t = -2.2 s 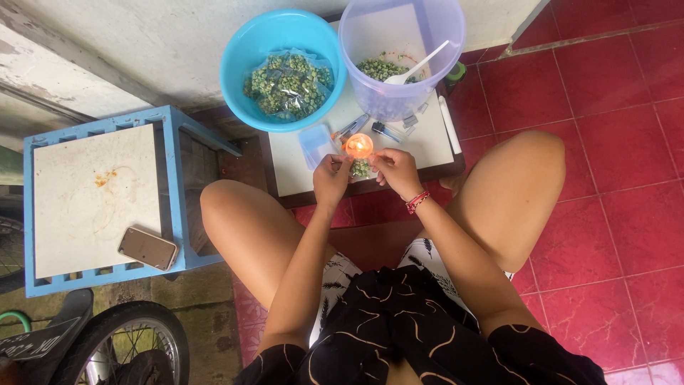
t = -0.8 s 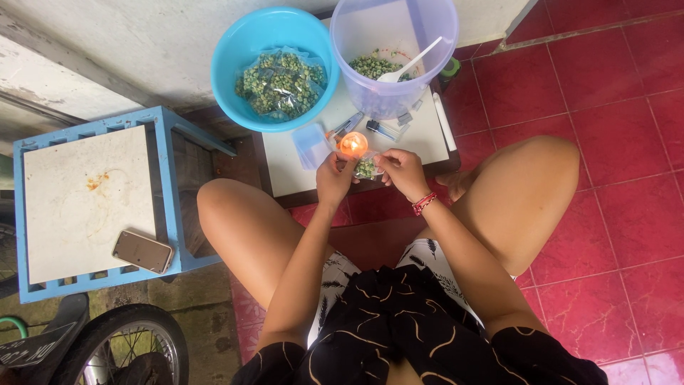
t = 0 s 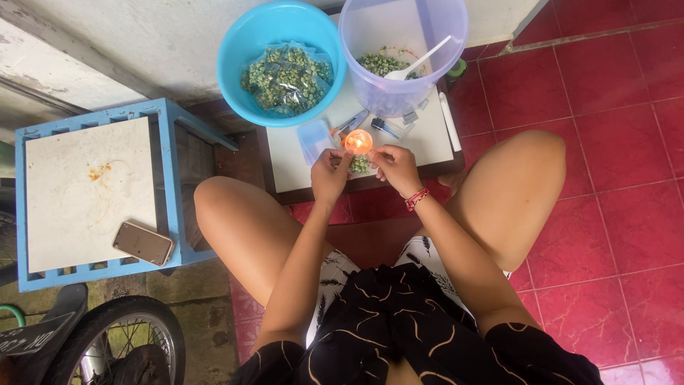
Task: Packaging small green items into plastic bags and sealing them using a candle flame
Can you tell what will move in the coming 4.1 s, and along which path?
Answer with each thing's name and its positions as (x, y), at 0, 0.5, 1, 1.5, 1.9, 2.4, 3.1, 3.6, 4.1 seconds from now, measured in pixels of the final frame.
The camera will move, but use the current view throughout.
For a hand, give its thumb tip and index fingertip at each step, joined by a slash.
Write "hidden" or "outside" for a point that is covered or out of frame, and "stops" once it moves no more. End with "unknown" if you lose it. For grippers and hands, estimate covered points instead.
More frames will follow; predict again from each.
small clear plastic bag of green peas: (360, 163) (350, 163) (359, 162) (366, 164) (370, 165) (363, 162) (352, 160) (369, 163) (379, 163)
left hand: (351, 153)/(347, 157) (340, 154)/(336, 159) (348, 154)/(344, 158) (356, 154)/(351, 158) (361, 155)/(356, 159) (354, 153)/(349, 157) (342, 152)/(338, 157) (359, 153)/(354, 158) (374, 160)/(369, 161)
right hand: (370, 154)/(370, 159) (361, 155)/(360, 158) (369, 153)/(368, 157) (377, 155)/(376, 160) (382, 156)/(381, 161) (374, 153)/(374, 158) (365, 153)/(362, 155) (379, 153)/(379, 159) (388, 153)/(387, 150)

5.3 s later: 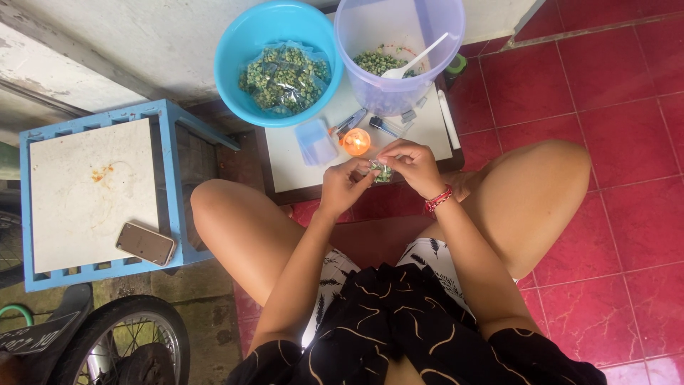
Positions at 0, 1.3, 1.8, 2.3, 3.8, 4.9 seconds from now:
small clear plastic bag of green peas: (381, 171) (377, 180) (370, 184) (372, 190) hidden hidden
left hand: (376, 173)/(370, 167) (371, 178)/(369, 173) (366, 173)/(365, 172) (368, 173)/(368, 180) (301, 135)/(292, 143) (319, 163)/(318, 163)
right hand: (379, 159)/(377, 156) (385, 152)/(387, 168) (375, 164)/(383, 188) (372, 166)/(379, 185) (359, 183)/(360, 187) (354, 197)/(368, 201)

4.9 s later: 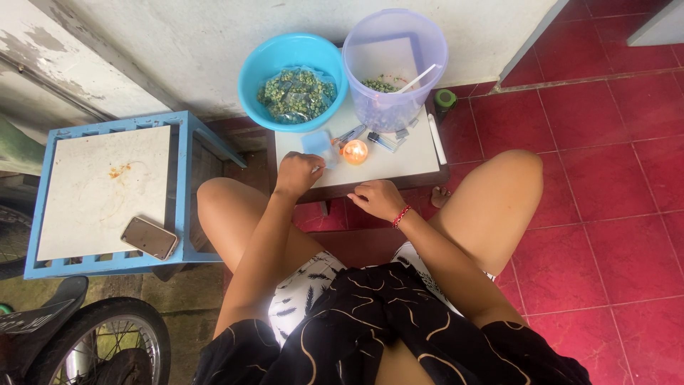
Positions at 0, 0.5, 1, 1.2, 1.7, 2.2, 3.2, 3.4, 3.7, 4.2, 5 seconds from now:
small clear plastic bag: hidden (326, 160) (327, 159) (328, 164) (331, 165) (327, 161) (344, 198) (344, 194) (347, 193) (348, 187) (345, 184)
left hand: (321, 167)/(321, 167) (320, 165)/(319, 165) (318, 159)/(313, 163) (329, 173)/(326, 177) (339, 177)/(335, 181) (352, 189)/(350, 188) (346, 194)/(347, 182) (344, 190)/(340, 181) (335, 185)/(338, 178) (330, 183)/(332, 177) (331, 183)/(325, 176)
right hand: (351, 194)/(363, 200) (352, 196)/(361, 199) (349, 194)/(345, 184) (350, 190)/(342, 168) (351, 187)/(342, 175) (350, 185)/(340, 187) (342, 196)/(341, 193) (347, 190)/(342, 191) (341, 195)/(341, 182) (348, 195)/(347, 178) (353, 193)/(350, 175)

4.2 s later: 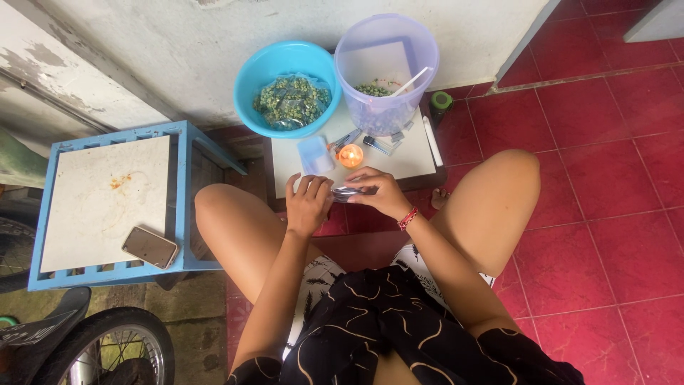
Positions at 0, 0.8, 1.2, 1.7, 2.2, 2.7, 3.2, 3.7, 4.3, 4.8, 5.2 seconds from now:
small clear plastic bag: (345, 194) (342, 191) (345, 196) (348, 194) (349, 193) (332, 171) (323, 125) stops
white plastic spoon: (405, 86) (405, 86) (405, 86) (405, 86) (405, 86) (405, 86) (394, 96) (387, 93) (380, 96) (384, 79) (395, 68)
left hand: (328, 190)/(329, 183) (329, 190)/(323, 183) (340, 198)/(337, 180) (335, 195)/(335, 186) (337, 193)/(334, 186) (338, 179)/(333, 168) (334, 131)/(328, 122) (334, 130)/(328, 126) (337, 131)/(330, 125) (334, 129)/(326, 121) (335, 125)/(329, 119)
right hand: (346, 201)/(344, 185) (351, 199)/(347, 181) (346, 206)/(343, 189) (346, 203)/(342, 187) (348, 200)/(345, 184) (377, 117)/(378, 128) (407, 93)/(409, 83) (400, 82)/(399, 89) (393, 89)/(392, 96) (405, 69)/(398, 76) (420, 59)/(413, 66)

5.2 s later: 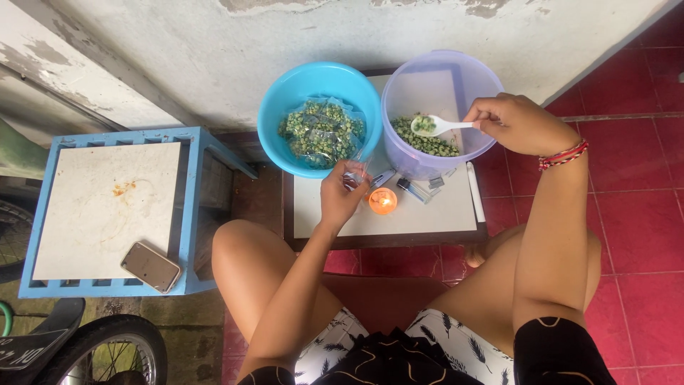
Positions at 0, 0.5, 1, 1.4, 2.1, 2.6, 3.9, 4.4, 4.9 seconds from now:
white plastic spoon: (447, 125) (451, 117) (419, 142) (402, 149) (378, 141) (370, 153) (373, 142) (427, 116) (415, 131)
left hand: (368, 178)/(362, 171) (369, 178)/(363, 174) (372, 184)/(364, 170) (373, 187)/(367, 171) (377, 180)/(367, 168) (376, 177)/(369, 165) (371, 173)/(368, 165) (361, 170)/(365, 162) (366, 181)/(361, 156)
right hand: (479, 122)/(469, 126) (480, 117)/(470, 119) (450, 135)/(446, 142) (429, 144)/(426, 148) (408, 121)/(400, 114) (384, 137)/(381, 137) (393, 127)/(389, 130) (436, 100)/(432, 103) (423, 123)/(419, 121)

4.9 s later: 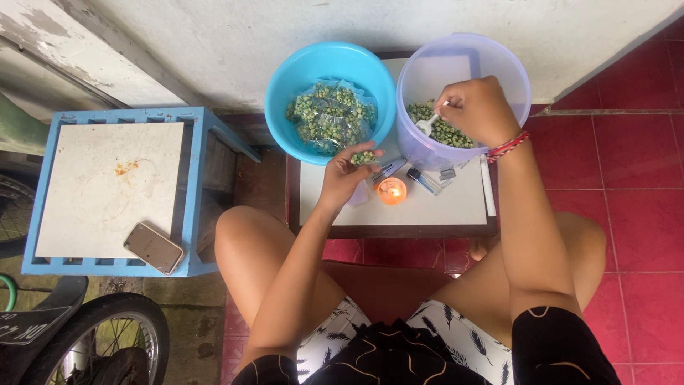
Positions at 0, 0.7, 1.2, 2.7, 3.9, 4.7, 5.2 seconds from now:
small clear plastic bag: (363, 158) (364, 162) (365, 164) (374, 152) stops
white plastic spoon: (432, 119) (442, 122) (464, 114) (447, 82) (407, 115) (412, 108) (414, 111)
left hand: (378, 169)/(373, 143) (380, 165)/(378, 150) (377, 166)/(379, 154) (386, 160)/(391, 147) (387, 157)/(394, 150) (390, 164)/(391, 154) (388, 164)/(389, 149)
right hand: (440, 110)/(436, 108) (468, 110)/(456, 107) (497, 93)/(496, 92) (492, 52)/(495, 46) (435, 93)/(433, 87) (448, 85)/(439, 82) (446, 88)/(436, 89)

